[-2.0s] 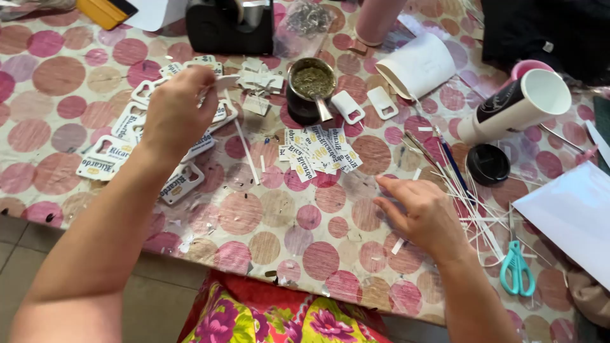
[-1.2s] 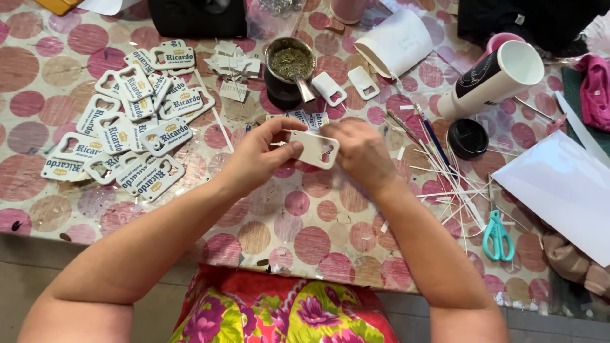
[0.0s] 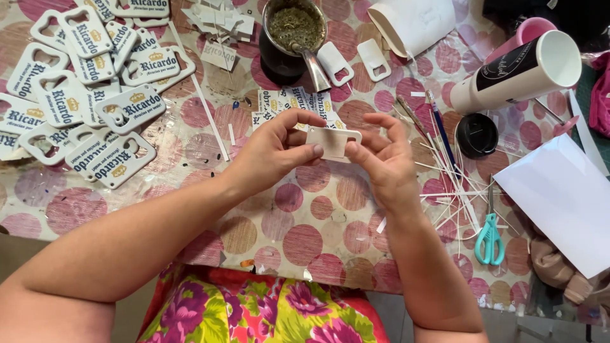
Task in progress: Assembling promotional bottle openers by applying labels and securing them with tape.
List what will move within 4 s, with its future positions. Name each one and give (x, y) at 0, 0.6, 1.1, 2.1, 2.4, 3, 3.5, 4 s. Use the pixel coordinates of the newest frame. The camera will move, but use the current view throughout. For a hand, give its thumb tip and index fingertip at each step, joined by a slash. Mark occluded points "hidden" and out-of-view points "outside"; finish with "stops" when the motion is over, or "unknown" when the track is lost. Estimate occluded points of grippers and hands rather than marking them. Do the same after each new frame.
black tape dispenser: hidden hidden hidden outside outside outside outside (418, 140)
white bottle opener: (334, 144) (332, 147) (333, 147) (337, 160) stops
left hand: (318, 150)/(321, 126) (316, 149)/(323, 127) (319, 152)/(323, 126) (312, 163)/(310, 165) (312, 165)/(307, 168) (330, 166)/(309, 175) (319, 166)/(322, 162) (317, 164)/(323, 159)
right hand: (345, 144)/(364, 115) (332, 155)/(355, 119) (334, 155)/(356, 120) outside outside outside (513, 22)/outside (447, 163)/(466, 140)

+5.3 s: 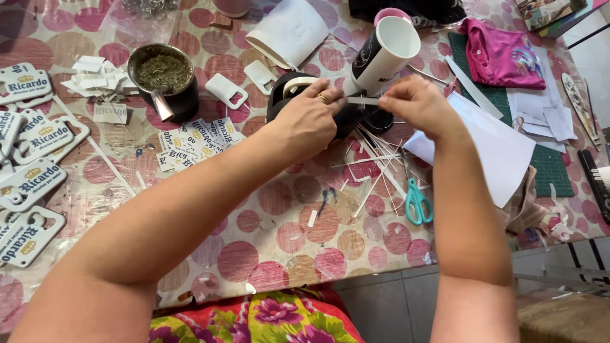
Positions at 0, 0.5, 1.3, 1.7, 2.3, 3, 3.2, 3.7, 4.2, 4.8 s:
black tape dispenser: (297, 100) (304, 99) (313, 104) stops
small piece of tape: (367, 100) (370, 99) (297, 100) (294, 114) (294, 116) (295, 115) (294, 114) (293, 114) (298, 111) (297, 111)
left hand: (326, 144)/(332, 123) (326, 144)/(333, 116) (265, 162)/(269, 159) (253, 168)/(257, 162) (252, 169)/(257, 163) (225, 138)/(260, 160) (252, 171)/(259, 163) stops
right hand: (382, 104)/(382, 102) (379, 103)/(383, 100) (276, 156)/(298, 109) (272, 168)/(293, 120) (274, 165)/(294, 123) (276, 164)/(295, 123) (274, 164)/(295, 122) (271, 165)/(293, 122) (283, 160)/(298, 118) (276, 164)/(297, 120)

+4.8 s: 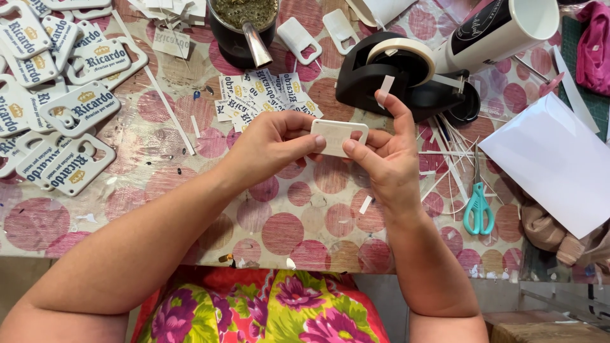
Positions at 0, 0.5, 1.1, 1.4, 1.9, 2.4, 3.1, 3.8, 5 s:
white bottle opener: (339, 138) (339, 139) (334, 133) (332, 120) (341, 126) (346, 135) (333, 129) (332, 146) outside
small paper label: (334, 138) (333, 139) (329, 134) (328, 123) hidden hidden (327, 130) hidden hidden
small piece of tape: (387, 86) (387, 86) (398, 92) (336, 126) (340, 129) (338, 130) (335, 130) hidden hidden
left hand: (319, 142)/(326, 132) (316, 135)/(325, 133) (317, 136)/(321, 127) (319, 130)/(322, 118) (325, 138)/(336, 128) (328, 149)/(339, 139) (317, 135)/(320, 132) (325, 149)/(331, 142) unknown
right hand: (346, 142)/(382, 96) (345, 143)/(381, 96) (382, 126)/(395, 101) (340, 142)/(337, 135) (338, 134)/(332, 136) (340, 138)/(325, 172) (338, 152)/(330, 144) (326, 159)/(339, 132) (358, 155)/(371, 132)

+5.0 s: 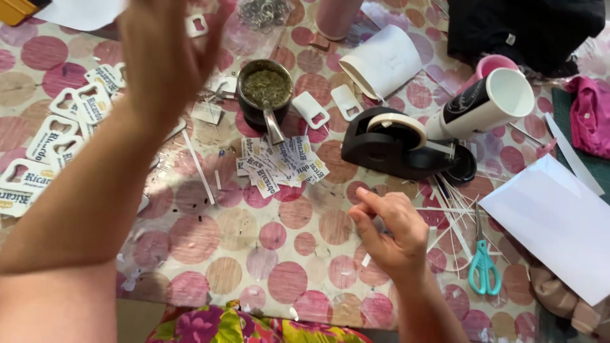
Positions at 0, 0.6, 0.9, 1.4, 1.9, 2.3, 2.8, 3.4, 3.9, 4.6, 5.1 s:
white bottle opener: (311, 110) (337, 103) (350, 100) (357, 101) (349, 103) (339, 102) (340, 100) (393, 108) (416, 193) (416, 199) (417, 194)
white bottle opener: (347, 102) (347, 102) (347, 102) (354, 100) (348, 99) (338, 101) (339, 98) (392, 99) (411, 182) (460, 182) (412, 198)
right hand: (352, 213)/(363, 193) (370, 208)/(384, 189) (384, 206)/(400, 188) (391, 209)/(408, 192) (403, 209)/(422, 190) (403, 205)/(422, 187) (415, 193)/(433, 176) (442, 187)/(451, 163) (425, 191)/(430, 173) (503, 193)/(489, 190) (431, 197)/(438, 185)

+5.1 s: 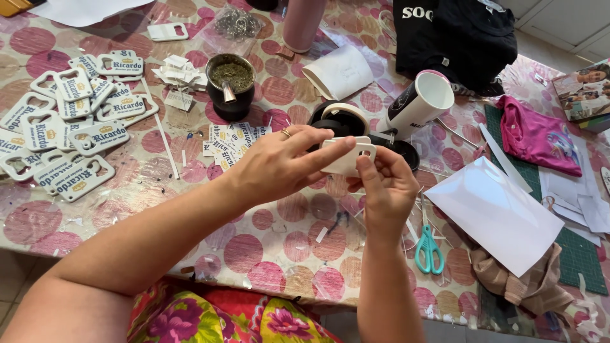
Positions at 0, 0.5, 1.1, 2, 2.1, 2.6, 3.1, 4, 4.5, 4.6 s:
white bottle opener: (347, 147) (348, 146) (308, 176) (170, 32) stops
white bottle opener: (349, 159) (349, 155) (311, 177) (170, 30) (165, 29) stops
white Ricardo bottle opener: (120, 65) (120, 65) (120, 65) (120, 65) (120, 65) (116, 64) (109, 30) (132, 189) (260, 157) (283, 156)
small paper label: hidden hidden hidden hidden hidden hidden hidden (229, 159) (303, 153) (298, 161)
left hand: (331, 165)/(348, 141) (333, 170)/(344, 148) (286, 188)/(296, 168) (168, 47)/(157, 8) (157, 25)/outside (118, 78)/(121, 55) (128, 75)/(118, 53) (133, 211)/(127, 170) (252, 177)/(259, 140) (276, 176)/(284, 138)
right hand: (363, 158)/(371, 150) (365, 151)/(375, 144) (329, 173)/(345, 154) (338, 168)/(345, 157) (338, 168)/(346, 156) (329, 158)/(337, 150) (356, 148)/(366, 142) (232, 172)/(232, 164) (313, 155)/(316, 150) (309, 161)/(312, 158)

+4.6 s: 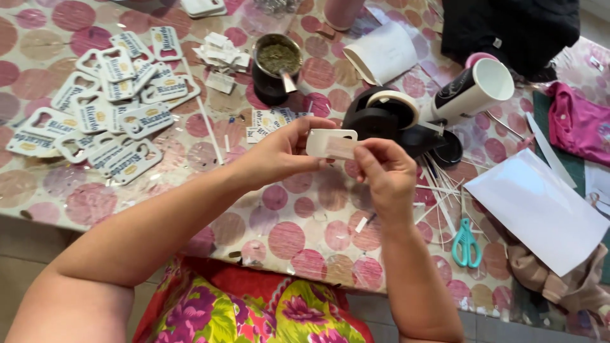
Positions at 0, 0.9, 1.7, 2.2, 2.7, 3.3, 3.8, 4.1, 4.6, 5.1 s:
black tape dispenser: (389, 120) (403, 118) (384, 113) stops
white Ricardo bottle opener: (331, 143) (385, 148) (388, 151) (389, 153) (433, 149) (352, 142) (348, 144) stops
small piece of tape: hidden (428, 120) (438, 133) (454, 124) (476, 112) (383, 110) (380, 115) (381, 116) stops
left hand: (324, 164)/(333, 125) (377, 144)/(376, 140) (397, 152)/(402, 140) (387, 152)/(402, 133) (415, 147)/(424, 140) (345, 150)/(349, 141) (330, 146)/(336, 143) (331, 147)/(336, 145) (322, 128)/(334, 143) (332, 151)/(338, 147)
right hand: (355, 149)/(358, 145) (438, 114)/(436, 114) (441, 135)/(440, 135) (440, 128)/(439, 132) (467, 132)/(476, 124) (349, 154)/(381, 116) (346, 155)/(378, 119) (347, 155)/(377, 121) stops

